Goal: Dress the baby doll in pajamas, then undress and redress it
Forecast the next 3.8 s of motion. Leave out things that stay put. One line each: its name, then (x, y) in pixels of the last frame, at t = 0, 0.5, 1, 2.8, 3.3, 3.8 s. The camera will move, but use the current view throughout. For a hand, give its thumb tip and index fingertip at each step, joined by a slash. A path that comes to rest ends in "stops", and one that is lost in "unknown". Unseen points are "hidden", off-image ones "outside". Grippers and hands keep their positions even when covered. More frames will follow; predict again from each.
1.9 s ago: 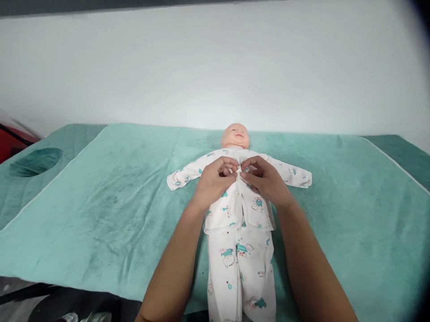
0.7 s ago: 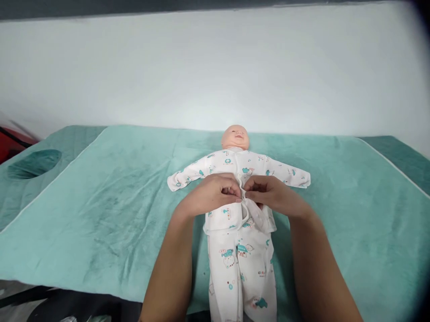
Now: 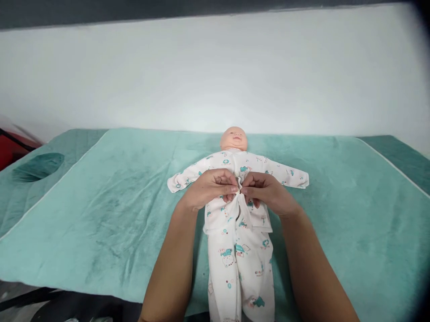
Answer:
left hand: (241, 189)/(236, 188) (242, 188)/(237, 186) (241, 193)/(237, 185) (222, 167)/(224, 166) stops

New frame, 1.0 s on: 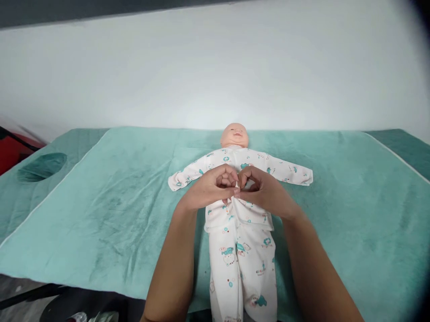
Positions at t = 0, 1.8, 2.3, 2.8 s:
left hand: (242, 191)/(237, 183) (222, 165)/(224, 164) stops

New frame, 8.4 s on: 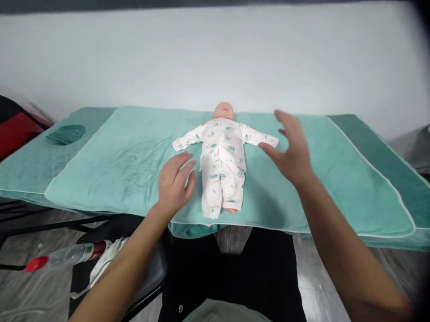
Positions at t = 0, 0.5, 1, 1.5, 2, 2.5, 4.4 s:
left hand: (193, 169)/(193, 155) (182, 145)/(176, 137) (170, 146)/(166, 137) (169, 144)/(168, 140) (170, 144)/(171, 142) (171, 145)/(171, 142) (202, 145)/(207, 145)
right hand: (264, 146)/(278, 115) (266, 142)/(276, 139) (278, 136)/(281, 135) (239, 170)/(242, 174) (232, 214)/(237, 214) (239, 226)/(238, 230) (235, 144)/(235, 136)

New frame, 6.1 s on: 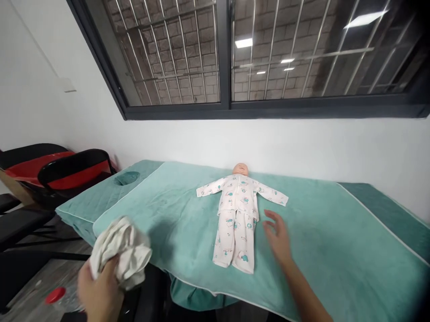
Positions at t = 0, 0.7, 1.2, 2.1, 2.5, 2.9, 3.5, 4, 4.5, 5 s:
cream garment with green print: hidden (287, 230) (291, 221) stops
right hand: (264, 220)/(265, 211) (299, 251)/(301, 234) (254, 196)/(260, 190) (240, 176)/(241, 181) (243, 174)/(243, 179) (245, 174)/(245, 178) (240, 186)/(241, 190) (243, 182)/(242, 186) stops

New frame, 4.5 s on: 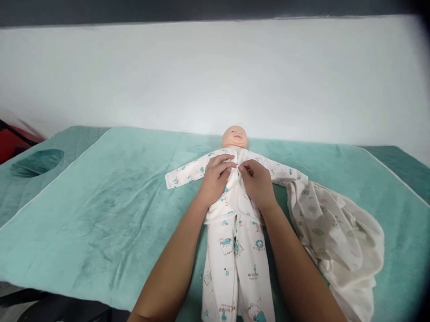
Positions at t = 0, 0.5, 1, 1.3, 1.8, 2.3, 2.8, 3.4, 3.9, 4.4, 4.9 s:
left hand: (230, 168)/(240, 168) (229, 169)/(238, 170) (230, 180)/(239, 184) (229, 182)/(238, 186) (232, 182)/(237, 187) (238, 192)/(236, 187) (234, 186)/(237, 188) (234, 185)/(239, 187) (230, 185)/(234, 184) (233, 187)/(234, 185) (231, 184)/(233, 181)
right hand: (242, 167)/(241, 172) (245, 168)/(242, 172) (239, 178)/(249, 187) (237, 196)/(243, 201) (246, 190)/(247, 198) (243, 184)/(246, 192) (244, 183)/(244, 187) (242, 182)/(244, 184) (239, 182)/(242, 183) (240, 178)/(241, 180) (238, 186)/(239, 185)

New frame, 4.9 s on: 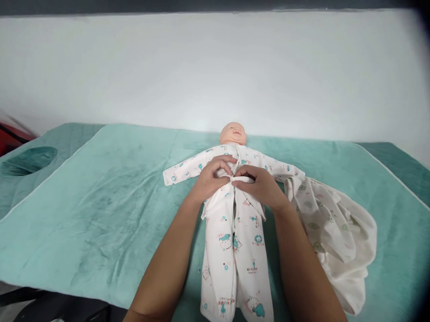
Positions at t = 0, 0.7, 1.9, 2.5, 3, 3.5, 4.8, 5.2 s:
white printed pajama top: (233, 182) (232, 179) (231, 174) (218, 175) (215, 180) (212, 187) (211, 190) (215, 182)
baby doll: (234, 199) (234, 199) (234, 199) (231, 199) (237, 198) (249, 198) (241, 199) (241, 196)
left hand: (229, 181)/(230, 178) (227, 179)/(229, 178) (194, 157)/(195, 149) (193, 156)/(195, 158) (192, 160)/(196, 158) (185, 162)/(190, 159) (193, 172)/(189, 164) (189, 174)/(186, 169)
right hand: (235, 183)/(236, 182) (236, 177)/(237, 176) (290, 172)/(291, 173) (217, 161)/(214, 155) (201, 169)/(199, 163) (210, 159)/(208, 153) (204, 167)/(201, 159) (257, 160)/(253, 153)

